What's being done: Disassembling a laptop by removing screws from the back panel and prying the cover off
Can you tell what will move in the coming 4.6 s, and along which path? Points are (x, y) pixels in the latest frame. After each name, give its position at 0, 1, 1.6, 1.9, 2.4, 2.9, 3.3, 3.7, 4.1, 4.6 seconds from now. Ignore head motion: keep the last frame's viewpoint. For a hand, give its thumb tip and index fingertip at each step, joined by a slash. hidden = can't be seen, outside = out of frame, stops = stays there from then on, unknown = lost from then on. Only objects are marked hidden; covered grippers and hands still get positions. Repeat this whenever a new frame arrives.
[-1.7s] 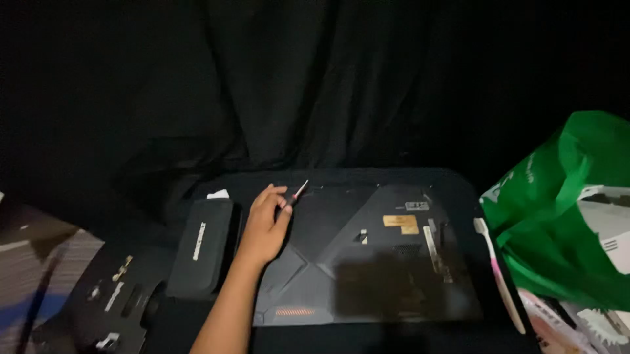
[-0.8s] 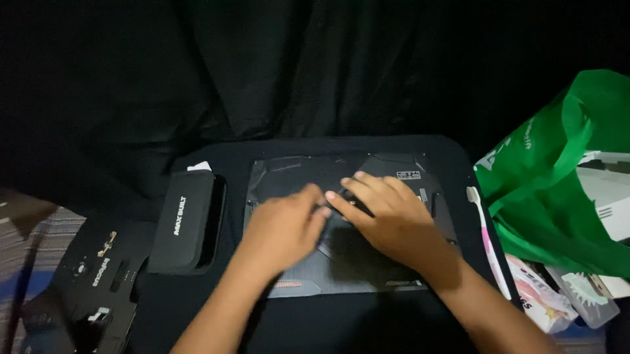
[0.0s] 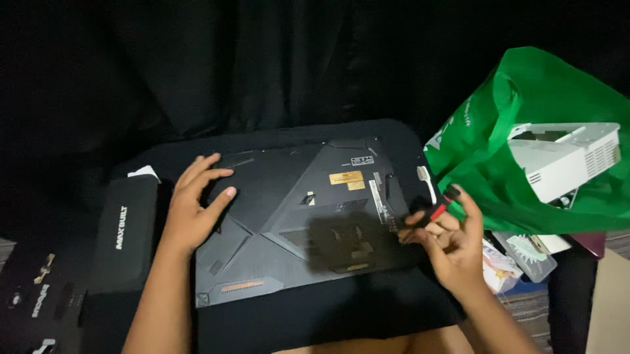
dark gray laptop: (300, 218) (310, 214) (308, 212) (306, 195) (302, 194) (303, 196) (301, 202) stops
black and red screwdriver: (439, 209) (392, 166) (398, 158) (400, 141) (384, 143) (384, 151) (427, 190) (440, 220) stops
left hand: (230, 189)/(229, 172) (242, 196)/(194, 204) (214, 188)/(188, 194) (206, 170)/(179, 178) (212, 176)/(184, 178) (224, 178)/(188, 175) (258, 189)/(228, 163) stops
right hand: (422, 233)/(457, 194) (379, 175)/(398, 183) (387, 160)/(401, 174) (384, 141)/(393, 158) (373, 146)/(389, 161) (374, 152)/(388, 161) (420, 203)/(419, 188) (429, 230)/(437, 223) stops

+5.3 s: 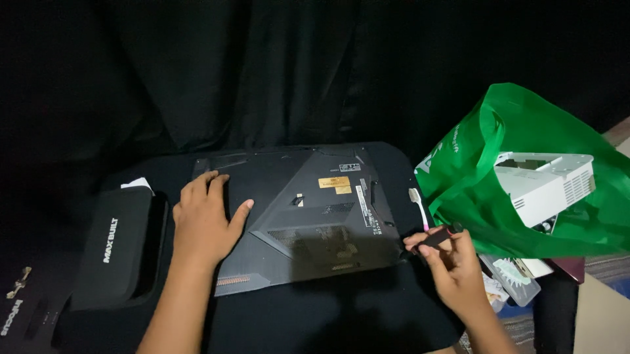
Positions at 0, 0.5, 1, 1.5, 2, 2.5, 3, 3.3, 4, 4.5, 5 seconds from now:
black and red screwdriver: (436, 238) (434, 246) hidden hidden hidden (408, 224) (412, 226) (427, 242) (425, 251) (435, 256) (434, 256)
left hand: (250, 202)/(225, 176) (250, 202)/(225, 176) (250, 202)/(226, 177) (251, 203)/(226, 176) (366, 263)/(374, 237) (407, 256)/(401, 251) (409, 251)/(405, 249) (410, 260)/(417, 249) (389, 266)/(399, 248) (395, 264)/(403, 250) (393, 266)/(405, 253)
right hand: (423, 249)/(428, 238) (411, 253)/(440, 246) (438, 262)/(418, 252) (431, 255)/(416, 247) (408, 242)/(394, 231) (401, 233)/(406, 222) (401, 235)/(404, 220) (408, 240)/(416, 230) (418, 256)/(409, 226) (438, 265)/(420, 234) (434, 266)/(414, 238)

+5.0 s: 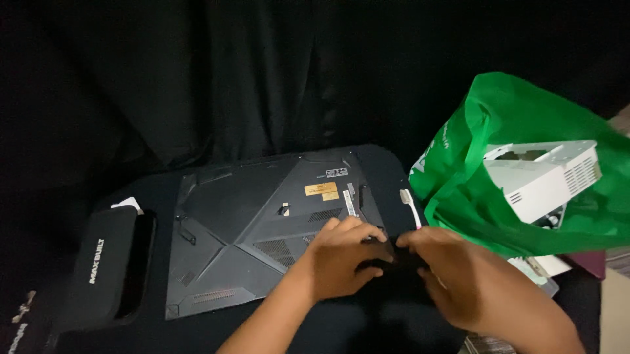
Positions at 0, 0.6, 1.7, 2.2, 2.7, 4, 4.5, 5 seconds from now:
black and red screwdriver: (418, 261) hidden hidden (409, 245) (410, 239) (405, 243) (413, 249) (432, 255)
left hand: (378, 273)/(389, 259) (387, 265)/(385, 254) (388, 258)/(381, 259) (390, 264)/(384, 255) (390, 267)/(388, 252) (380, 257)/(391, 254) (393, 260)/(391, 255) (387, 266)/(390, 259)
right hand: (418, 271)/(397, 243) (389, 272)/(407, 261) (393, 244)/(395, 211) (395, 254)/(393, 223) (404, 248)/(397, 212) (404, 251)/(394, 219) (399, 257)/(394, 221) (409, 250)/(400, 219)

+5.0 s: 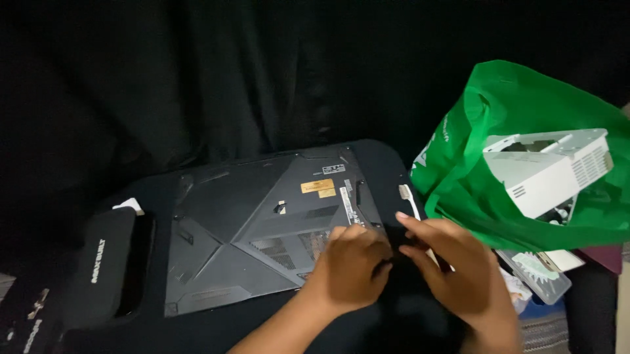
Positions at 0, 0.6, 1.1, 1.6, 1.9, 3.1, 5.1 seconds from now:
black and red screwdriver: (433, 255) (453, 237) (317, 238) (159, 286) (149, 290) hidden hidden
left hand: (388, 266)/(391, 258) (380, 254)/(383, 245) (138, 349)/(131, 346) outside outside (150, 311)/(148, 327) unknown
right hand: (410, 250)/(399, 218) (463, 236)/(490, 198) (300, 249)/(304, 224) (156, 283)/(142, 269) (147, 285)/(133, 270) (153, 297)/(164, 300) (137, 330)/(138, 300)

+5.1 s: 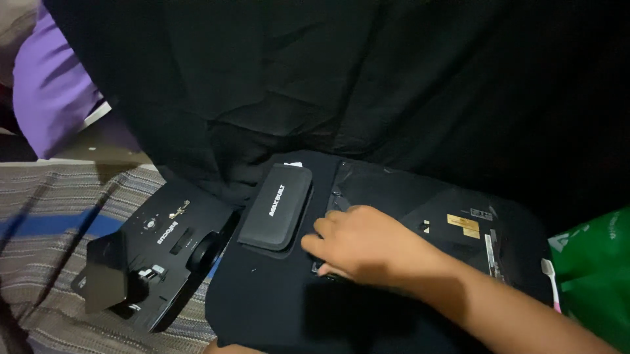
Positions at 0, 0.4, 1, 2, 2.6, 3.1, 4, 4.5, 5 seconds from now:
right hand: (319, 270)/(322, 246) (324, 265)/(311, 260) (309, 271)/(308, 246) (299, 267)/(313, 251) (326, 266)/(304, 264) (315, 265)/(293, 258) (313, 273)/(313, 253) (325, 266)/(323, 257) (338, 261)/(325, 266)

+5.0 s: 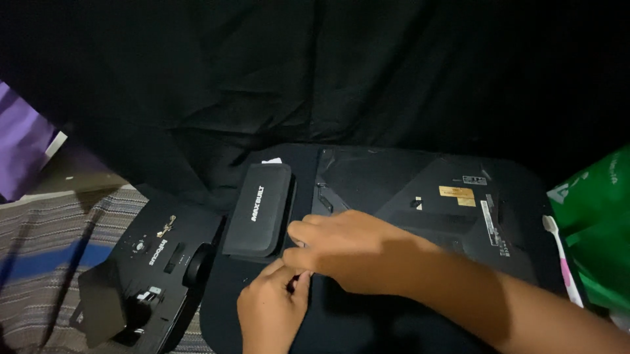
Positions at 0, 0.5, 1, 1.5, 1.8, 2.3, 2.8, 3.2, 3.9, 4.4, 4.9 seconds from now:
black and red screwdriver: hidden (437, 238) (516, 245) (570, 255) (561, 254) (558, 255) (568, 251) (561, 250) (544, 248) (550, 250) (515, 266)
left hand: (304, 274)/(304, 277) (307, 269)/(304, 272) (303, 272)/(302, 268) (301, 263)/(295, 262) (297, 274)/(302, 263) (300, 278)/(295, 257) (297, 272)/(285, 268) (267, 282)/(252, 284) (243, 293)/(237, 288) (242, 295)/(236, 284) (251, 297)/(242, 281)
right hand: (324, 259)/(310, 267) (440, 249)/(430, 233) (522, 249)/(527, 240) (577, 253)/(581, 248) (566, 251)/(568, 247) (554, 252)/(558, 247) (574, 247)/(578, 244) (572, 246)/(574, 245) (557, 246)/(561, 240) (558, 243)/(563, 240) (509, 279)/(512, 261)

